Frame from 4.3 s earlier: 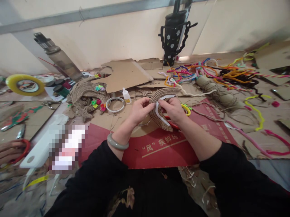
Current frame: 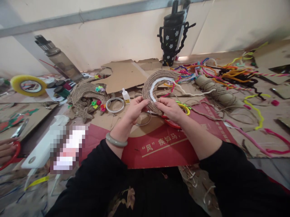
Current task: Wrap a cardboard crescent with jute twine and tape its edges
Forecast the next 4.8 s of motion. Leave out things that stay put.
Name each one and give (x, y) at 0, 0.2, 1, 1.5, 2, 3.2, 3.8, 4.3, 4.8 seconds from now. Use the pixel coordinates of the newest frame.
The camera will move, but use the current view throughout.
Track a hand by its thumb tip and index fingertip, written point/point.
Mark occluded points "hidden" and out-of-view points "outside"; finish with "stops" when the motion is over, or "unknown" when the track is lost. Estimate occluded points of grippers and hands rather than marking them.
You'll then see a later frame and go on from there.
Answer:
jute-wrapped cardboard crescent: (147, 92) (147, 92) (147, 110) (144, 114) (144, 114) (155, 112) (157, 121) stops
white tape backing strip: (151, 92) (151, 91) (150, 112) (147, 116) (146, 116) (156, 115) hidden hidden hidden
right hand: (153, 103)/(157, 109) (154, 99)/(158, 106) (157, 98)/(160, 104) (155, 100)/(160, 103) (157, 98)/(160, 101) (158, 102)/(157, 94) (154, 107)/(152, 99) stops

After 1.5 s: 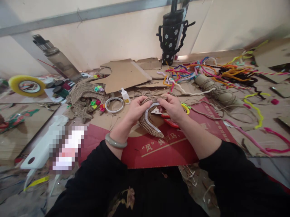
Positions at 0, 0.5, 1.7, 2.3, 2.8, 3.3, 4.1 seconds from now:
jute-wrapped cardboard crescent: (144, 113) (143, 114) (155, 111) (157, 121) stops
white tape backing strip: (146, 115) (146, 115) (155, 114) hidden hidden hidden hidden
right hand: (155, 99)/(159, 102) (156, 97)/(160, 101) (157, 102)/(156, 93) (153, 106)/(152, 98) stops

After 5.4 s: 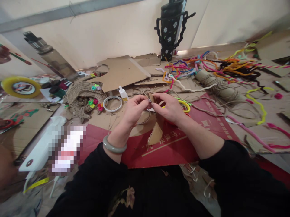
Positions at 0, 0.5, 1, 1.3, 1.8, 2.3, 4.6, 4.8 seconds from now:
jute-wrapped cardboard crescent: (157, 122) (158, 122) (158, 121) (157, 118) (156, 116) (156, 116) (158, 107) (154, 109)
white tape backing strip: hidden hidden hidden hidden (160, 124) (159, 120) (171, 112) (163, 113)
left hand: (151, 101)/(148, 102) (151, 101)/(148, 103) (151, 101)/(148, 103) (151, 101)/(149, 103) (152, 101)/(149, 103) (152, 102)/(150, 103) (152, 96)/(155, 102) (156, 99)/(154, 102)
right hand: (152, 105)/(149, 98) (152, 105)/(148, 100) (151, 104)/(146, 99) (151, 103)/(146, 99) (150, 103)/(147, 99) (153, 100)/(150, 96) (164, 87)/(158, 92) (162, 87)/(158, 92)

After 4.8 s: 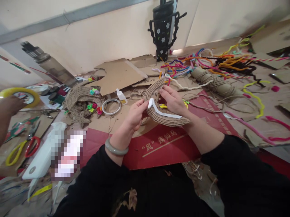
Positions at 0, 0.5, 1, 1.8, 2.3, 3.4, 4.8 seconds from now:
jute-wrapped cardboard crescent: (151, 110) (146, 108) (148, 111) (138, 102) (136, 101) (136, 100) (142, 99)
white tape backing strip: (160, 113) (153, 111) (153, 113) (154, 105) (164, 101) (173, 116) (172, 122)
left hand: (153, 99)/(151, 102) (148, 98)/(145, 104) (150, 101)/(145, 107) (140, 93)/(138, 98) (137, 93)/(135, 97) (136, 93)/(136, 96) (142, 93)/(140, 96)
right hand: (158, 88)/(154, 93) (154, 99)/(152, 98) (153, 102)/(150, 104) (156, 99)/(154, 104) (172, 84)/(170, 92) (171, 98)/(171, 103) (175, 111)/(167, 112)

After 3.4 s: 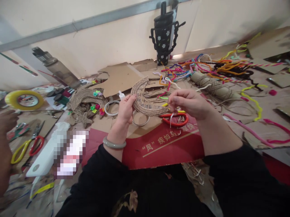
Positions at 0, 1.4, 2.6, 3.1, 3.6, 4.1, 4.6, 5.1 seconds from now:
jute-wrapped cardboard crescent: (137, 101) (143, 100) (148, 105) (163, 119) (164, 121) stops
white tape backing strip: (172, 117) (171, 124) hidden hidden hidden hidden hidden hidden
jute twine strand: hidden hidden (173, 91) (227, 53) (154, 98) (155, 92) (157, 90) (157, 90)
left hand: (137, 95)/(137, 98) (143, 95)/(141, 97) (148, 100)/(147, 103) (161, 113)/(163, 112) (149, 98)/(150, 99) (135, 91)/(136, 96) (130, 89)/(132, 93) (129, 88)/(132, 95)
right hand: (170, 99)/(170, 104) (175, 113)/(167, 114) (173, 90)/(172, 92) (217, 58)/(211, 65) (159, 103)/(156, 104) (178, 86)/(176, 88) (181, 84)/(183, 88) (181, 81)/(187, 87)

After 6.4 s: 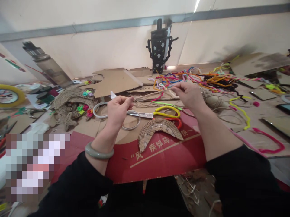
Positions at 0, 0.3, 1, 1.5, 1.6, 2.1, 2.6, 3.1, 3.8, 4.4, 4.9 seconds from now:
jute twine strand: (153, 94) (156, 92) (159, 91) (158, 90) (159, 90) (160, 91) (152, 100) (145, 103) (145, 106) (142, 113) (140, 116)
left hand: (133, 96)/(131, 101) (136, 97)/(134, 100) (135, 97)/(133, 101) (132, 93)/(129, 99) (131, 93)/(128, 99) (133, 97)/(132, 100) (140, 100)/(137, 102) (136, 94)/(135, 99) (144, 104)/(141, 107) (138, 96)/(137, 99) (135, 97)/(135, 100)
right hand: (172, 88)/(170, 91) (176, 87)/(175, 89) (185, 75)/(190, 88) (182, 78)/(186, 86) (184, 76)/(187, 86) (185, 77)/(187, 89) (165, 92)/(162, 91) (151, 103)/(150, 106) (151, 106)/(149, 109) (153, 118)/(151, 119) (158, 127)/(152, 119)

